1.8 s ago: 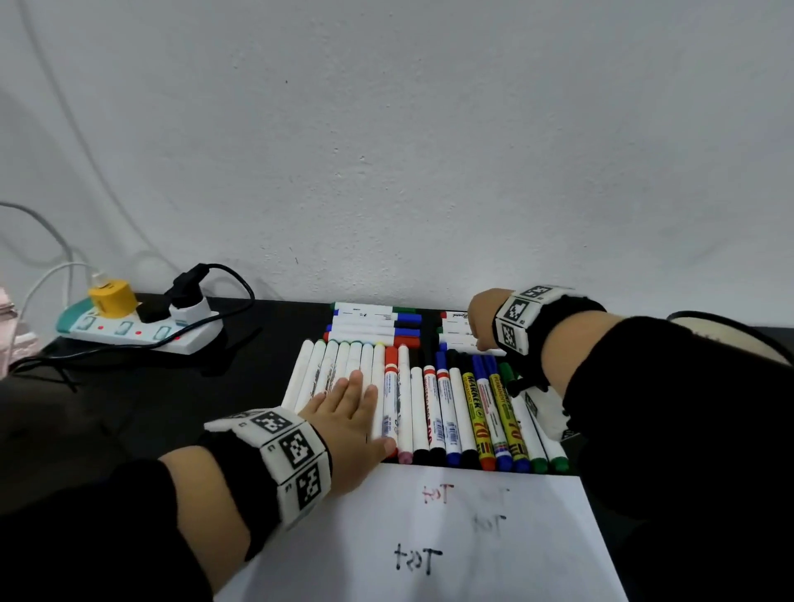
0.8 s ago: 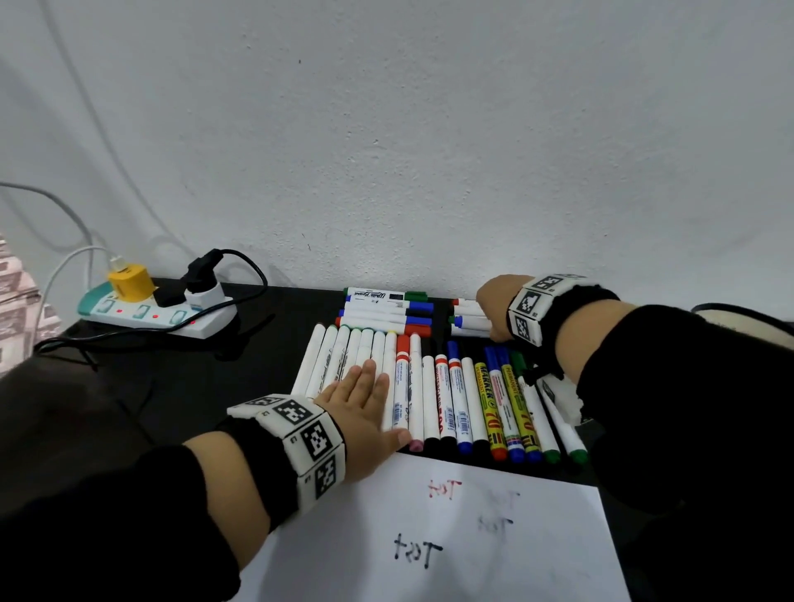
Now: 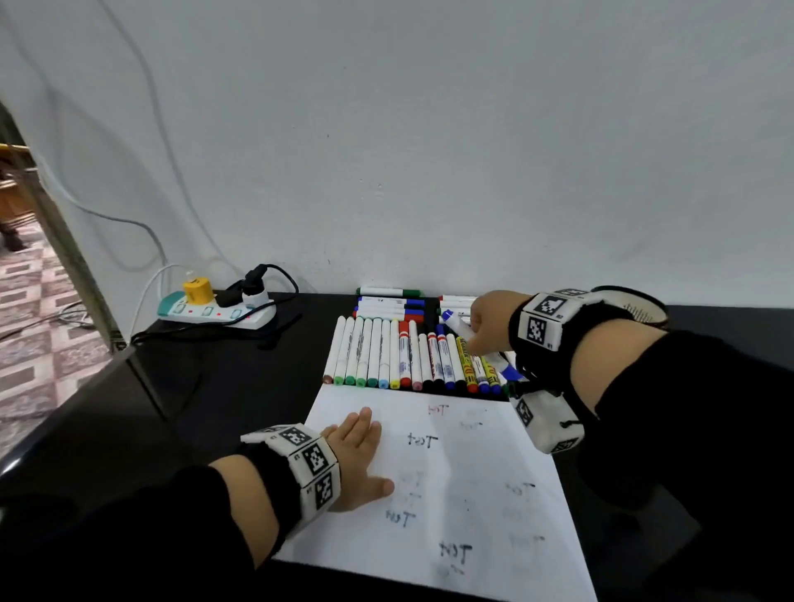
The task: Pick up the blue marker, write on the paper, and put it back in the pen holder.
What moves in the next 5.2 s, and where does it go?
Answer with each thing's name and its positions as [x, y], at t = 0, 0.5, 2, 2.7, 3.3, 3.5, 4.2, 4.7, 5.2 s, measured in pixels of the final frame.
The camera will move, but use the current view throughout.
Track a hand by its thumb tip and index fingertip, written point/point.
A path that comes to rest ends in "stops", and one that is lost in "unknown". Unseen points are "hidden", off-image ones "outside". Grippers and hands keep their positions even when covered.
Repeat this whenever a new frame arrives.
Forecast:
blue marker with white barrel: [479, 345] [476, 381] [430, 283] [429, 270] [467, 277] [429, 291] [384, 356] [371, 369] [374, 370]
blue marker cap: [511, 375] [501, 417] [385, 322] [384, 313] [306, 343] [304, 353] [248, 389] [275, 390] [284, 394]
left hand: [390, 479]/[374, 416] [398, 483]/[379, 426] [394, 322]/[386, 359] [383, 310]/[383, 348] [287, 341]/[297, 339] [300, 356]/[297, 370] [254, 386]/[253, 411] [279, 386]/[280, 406] [290, 390]/[287, 415]
right hand: [466, 346]/[481, 339] [462, 374]/[482, 376] [419, 263]/[419, 301] [415, 263]/[413, 295] [449, 264]/[419, 295] [407, 269]/[401, 311] [350, 351]/[359, 367] [342, 362]/[356, 374] [347, 366]/[363, 373]

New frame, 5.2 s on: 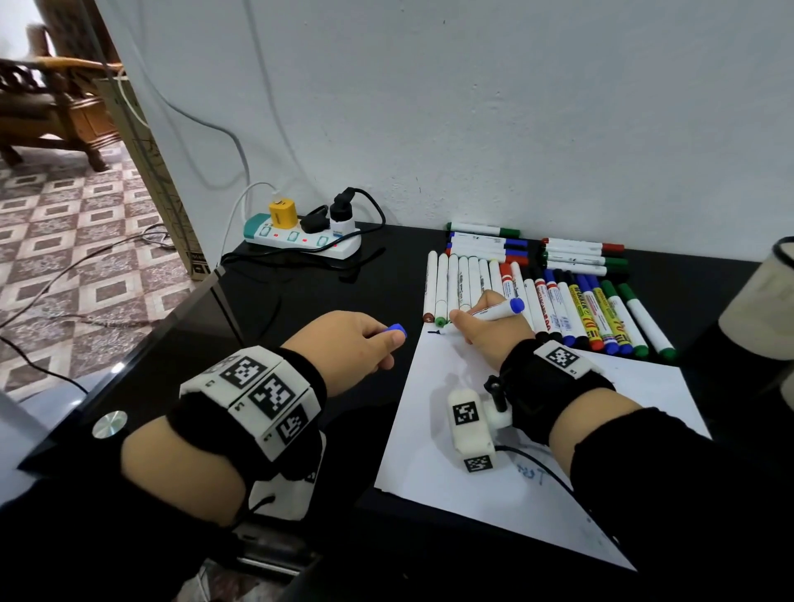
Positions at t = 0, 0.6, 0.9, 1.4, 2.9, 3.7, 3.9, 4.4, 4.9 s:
blue marker with white barrel: [485, 315] [493, 312] [483, 314] [488, 316] [498, 325] [497, 323] [498, 323] [506, 324] [509, 321]
blue marker cap: [396, 331] [396, 331] [403, 332] [404, 333] [397, 338] [397, 341] [400, 342] [405, 343] [407, 343]
left hand: [404, 327]/[398, 354] [405, 328]/[401, 353] [411, 328]/[406, 353] [412, 330]/[406, 355] [404, 334]/[400, 360] [404, 340]/[400, 364] [408, 340]/[403, 365] [412, 342]/[409, 363] [413, 340]/[412, 362]
right hand: [453, 307]/[473, 317] [453, 309]/[473, 319] [445, 311]/[463, 317] [448, 315]/[468, 323] [458, 318]/[478, 328] [458, 318]/[477, 327] [461, 317]/[480, 328] [470, 316]/[490, 326] [472, 318]/[495, 328]

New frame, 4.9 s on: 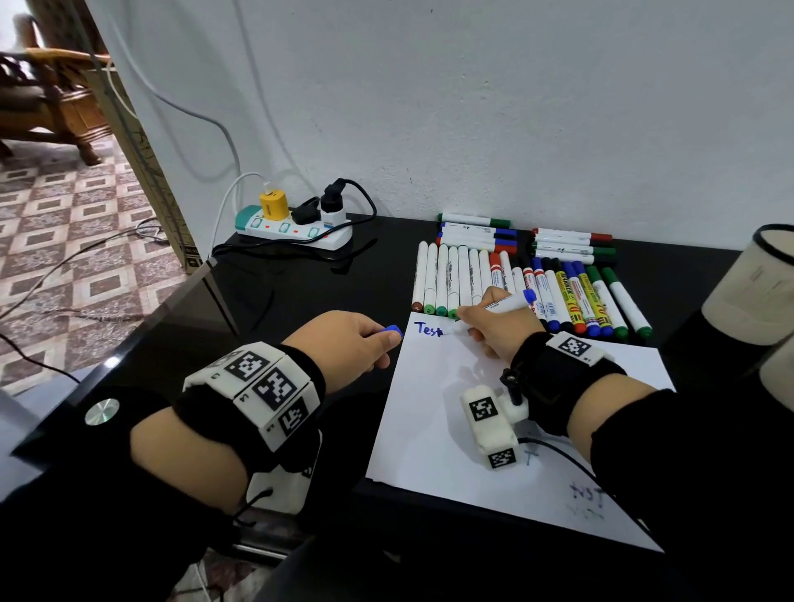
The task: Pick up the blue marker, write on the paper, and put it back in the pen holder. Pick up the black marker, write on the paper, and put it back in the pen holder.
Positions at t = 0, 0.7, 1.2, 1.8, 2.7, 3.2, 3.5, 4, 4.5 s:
blue marker with white barrel: [495, 309] [519, 250] outside hidden outside outside outside outside outside
blue marker cap: [393, 330] [414, 297] [627, 297] hidden outside outside outside outside outside
left hand: [399, 327]/[398, 348] [417, 293]/[418, 306] [546, 273]/[566, 286] outside [684, 194]/[641, 266] [666, 381]/[631, 306] [647, 410]/[606, 341] [630, 416]/[590, 346] [631, 418]/[590, 347]
right hand: [460, 306]/[481, 316] [475, 239]/[513, 258] [592, 183]/[686, 212] outside [720, 194]/[691, 154] outside outside outside outside

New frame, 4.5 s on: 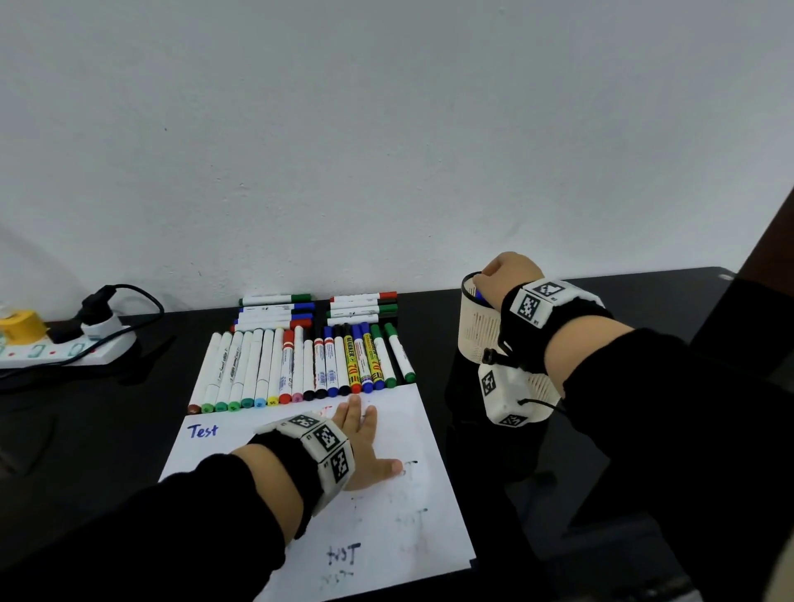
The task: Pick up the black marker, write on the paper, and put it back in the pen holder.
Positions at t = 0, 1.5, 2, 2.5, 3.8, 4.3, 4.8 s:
blue marker with white barrel: [479, 295] hidden hidden hidden [497, 302] stops
blue marker cap: [480, 294] hidden hidden hidden [503, 292] stops
black marker with white barrel: [359, 319] [359, 319] [353, 320] [352, 308] [268, 338] [225, 340] [217, 335]
black marker cap: [388, 317] hidden hidden hidden [224, 392] [174, 401] [163, 388]
left hand: [397, 464]/[368, 404] [324, 479]/[309, 412] [324, 480]/[309, 412] [323, 479]/[308, 412] [222, 417]/[216, 436] [135, 403]/[142, 459] [122, 404]/[138, 447]

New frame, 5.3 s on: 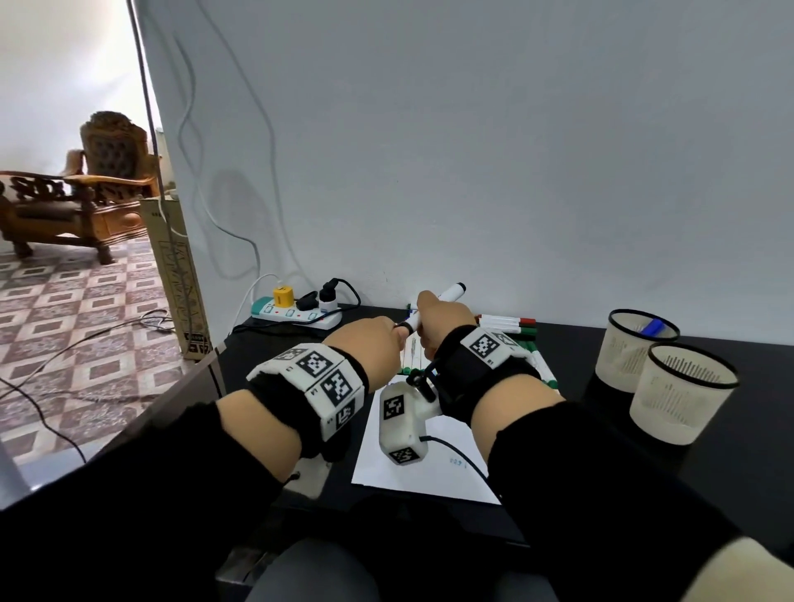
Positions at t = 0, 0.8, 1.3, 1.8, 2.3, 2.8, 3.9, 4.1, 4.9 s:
black marker with white barrel: [433, 308] [420, 306] [448, 326] [422, 357] [410, 362] [410, 365] [411, 370] [414, 369] [418, 369]
black marker cap: [403, 328] [371, 331] [349, 342] [341, 353] [351, 359] stops
left hand: [394, 326]/[390, 347] [359, 332]/[358, 338] [352, 344]/[347, 355] [351, 352]/[351, 364] [360, 356]/[359, 371] [361, 357]/[361, 367] [363, 364]/[363, 374] [364, 364]/[364, 371] [360, 362]/[360, 376]
right hand: [419, 301]/[422, 321] [423, 295]/[414, 315] [437, 309]/[438, 335] [414, 355]/[415, 375] [402, 362]/[412, 379] [401, 367]/[412, 377] [403, 373]/[416, 380] [408, 371]/[419, 377] [413, 374]/[425, 377]

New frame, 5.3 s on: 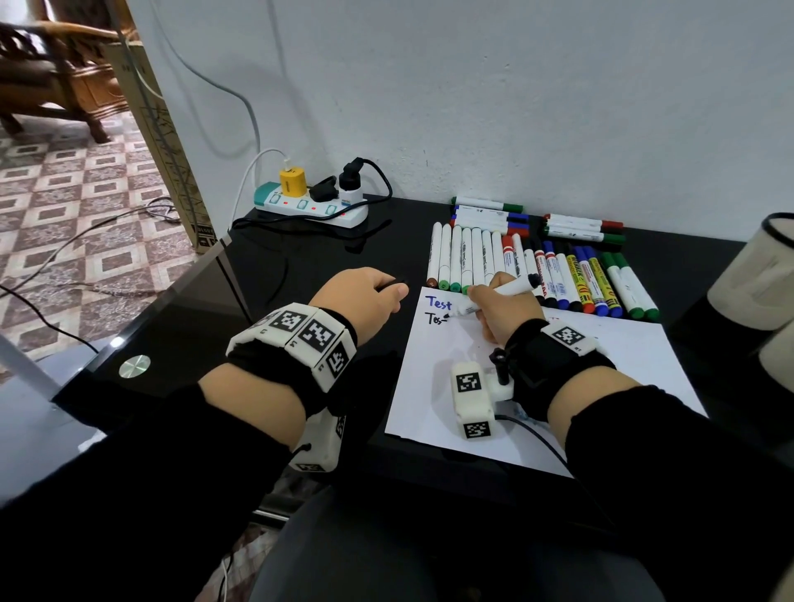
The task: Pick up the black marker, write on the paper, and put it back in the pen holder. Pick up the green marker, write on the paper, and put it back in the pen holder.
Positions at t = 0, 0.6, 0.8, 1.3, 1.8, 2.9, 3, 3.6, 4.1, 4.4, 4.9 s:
black marker with white barrel: [496, 294] [527, 256] [556, 216] [689, 177] [735, 164] [788, 175] outside outside outside stops
black marker cap: [393, 283] [410, 278] [456, 249] [565, 223] [622, 204] outside outside outside outside outside outside
left hand: [403, 279]/[400, 293] [421, 279]/[420, 271] [453, 251]/[459, 243] [554, 222]/[571, 221] [611, 186]/[605, 204] [655, 274]/[621, 233] [656, 314]/[628, 263] [624, 415]/[637, 338] stops
right hand: [472, 291]/[491, 298] [496, 245]/[508, 254] [521, 204]/[550, 216] [631, 164]/[693, 182] [656, 160]/[705, 168] [790, 180]/[784, 157] outside outside outside outside outside

